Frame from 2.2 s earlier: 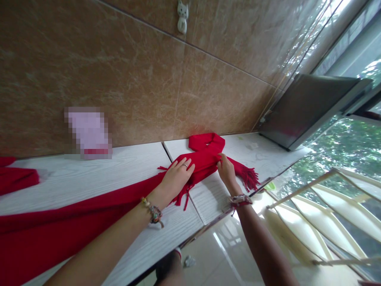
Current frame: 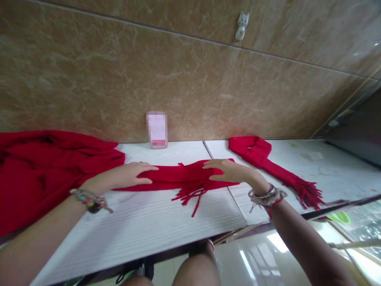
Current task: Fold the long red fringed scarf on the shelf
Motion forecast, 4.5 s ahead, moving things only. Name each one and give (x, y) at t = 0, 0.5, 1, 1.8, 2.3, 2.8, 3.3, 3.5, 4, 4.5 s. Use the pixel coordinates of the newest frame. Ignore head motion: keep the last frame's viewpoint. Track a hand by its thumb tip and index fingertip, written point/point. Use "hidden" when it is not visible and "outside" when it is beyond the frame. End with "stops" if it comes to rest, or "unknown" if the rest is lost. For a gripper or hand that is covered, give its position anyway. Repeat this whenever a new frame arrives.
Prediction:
long red fringed scarf: (152, 177) (145, 170) (143, 176) (135, 183) (156, 171) (151, 180) (134, 177) (144, 180) (153, 181) (152, 181)
left hand: (148, 180)/(156, 172) (170, 172)/(178, 174) (174, 182)/(182, 171) (157, 182)/(171, 173) (147, 163)/(154, 161) (134, 172)/(153, 167) (158, 186)/(175, 181) (200, 184)/(207, 171) (202, 182)/(211, 173) (207, 185)/(217, 184)
right hand: (211, 178)/(201, 171) (211, 172)/(200, 169) (214, 174)/(203, 170) (217, 175)/(207, 177) (216, 174)/(209, 176) (217, 173)/(211, 176) (215, 179)/(211, 182) (218, 177)/(212, 175) (229, 172)/(225, 175) (231, 178)/(231, 183)

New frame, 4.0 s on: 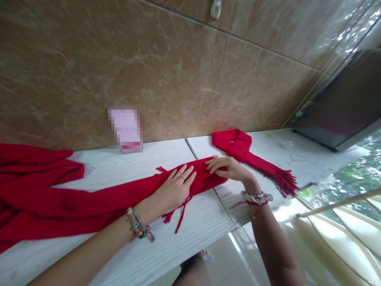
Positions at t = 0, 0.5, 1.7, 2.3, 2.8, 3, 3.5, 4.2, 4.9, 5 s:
long red fringed scarf: (122, 197) (120, 198) (118, 200) (113, 201) (117, 199) (115, 200) (114, 200) (115, 197) (97, 199) (92, 200)
left hand: (186, 187)/(195, 174) (191, 191)/(201, 187) (193, 197)/(199, 184) (193, 200)/(199, 186) (193, 200)/(200, 186) (194, 200)/(199, 186) (194, 203)/(199, 184) (194, 200)/(194, 176) (152, 193)/(153, 176) (143, 200)/(147, 181)
right hand: (214, 173)/(209, 177) (216, 179)/(216, 185) (214, 160)/(212, 152) (204, 163)/(201, 155) (211, 177)/(209, 158) (200, 179)/(197, 162) (216, 173)/(210, 164) (209, 172)/(205, 162) (181, 180)/(173, 169) (170, 189)/(161, 178)

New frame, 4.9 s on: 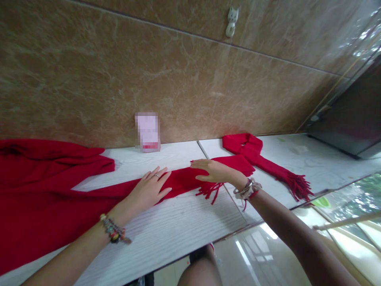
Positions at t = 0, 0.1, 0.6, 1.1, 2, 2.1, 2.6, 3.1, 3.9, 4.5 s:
long red fringed scarf: (128, 189) (124, 190) (149, 189) (140, 192) (139, 192) (139, 192) (141, 195) (142, 195) (111, 195) (114, 195)
left hand: (170, 188)/(171, 174) (163, 193)/(165, 178) (141, 196)/(146, 176) (130, 187)/(138, 186) (121, 197)/(132, 193) (120, 195)/(134, 191) (119, 209)/(133, 208) (115, 211)/(130, 213) (149, 196)/(155, 191) (152, 199)/(156, 201)
right hand: (196, 178)/(188, 168) (186, 185)/(178, 176) (187, 183)/(171, 183) (183, 179)/(171, 176) (184, 185)/(173, 187) (184, 184)/(173, 187) (186, 189)/(177, 193) (186, 188)/(179, 192) (185, 189)/(175, 193) (184, 188)/(175, 192)

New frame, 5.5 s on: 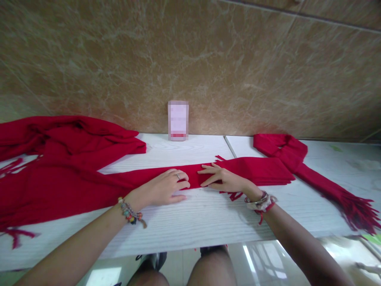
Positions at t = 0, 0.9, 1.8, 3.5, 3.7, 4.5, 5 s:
long red fringed scarf: (146, 176) (150, 173) (152, 174) (157, 176) (155, 175) (147, 176) (142, 176)
left hand: (186, 198)/(189, 190) (184, 191)/(193, 180) (181, 196)/(192, 186) (190, 193)/(200, 188) (189, 193)/(199, 188) (182, 184)/(188, 174) (181, 187)/(186, 171)
right hand: (208, 188)/(200, 189) (215, 185)/(207, 171) (223, 180)/(222, 183) (229, 177)/(223, 166) (253, 175)/(245, 171) (210, 181)/(204, 169) (206, 178)/(201, 170)

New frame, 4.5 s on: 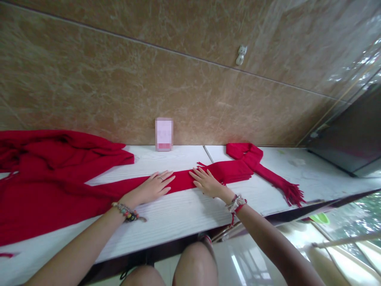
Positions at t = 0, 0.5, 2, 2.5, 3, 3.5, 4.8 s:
long red fringed scarf: (137, 184) (133, 184) (147, 188) (150, 188) (154, 188) (157, 186) (135, 189)
left hand: (170, 188)/(175, 179) (169, 190)/(173, 177) (128, 198)/(135, 198) (128, 202)/(136, 202) (152, 191)/(144, 194) (156, 197)/(149, 192) (167, 189)/(163, 177)
right hand: (194, 183)/(188, 173) (190, 180)/(186, 174) (175, 188)/(167, 188) (176, 189)/(163, 192) (175, 194)/(164, 195) (172, 190)/(167, 179) (179, 186)/(176, 175)

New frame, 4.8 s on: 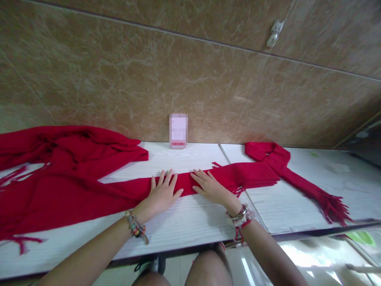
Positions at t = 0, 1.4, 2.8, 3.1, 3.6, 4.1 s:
long red fringed scarf: (149, 188) (172, 185) (180, 183) (181, 180) (185, 182) (191, 170)
left hand: (180, 190)/(176, 176) (203, 171)/(193, 171) (271, 152)/(267, 147) (238, 182)/(250, 167) (234, 181)/(247, 168) (237, 157)/(248, 155)
right hand: (193, 187)/(190, 175) (202, 187)/(198, 184) (286, 167)/(271, 162) (276, 170)/(269, 166) (281, 159)/(281, 153) (276, 163)/(276, 157)

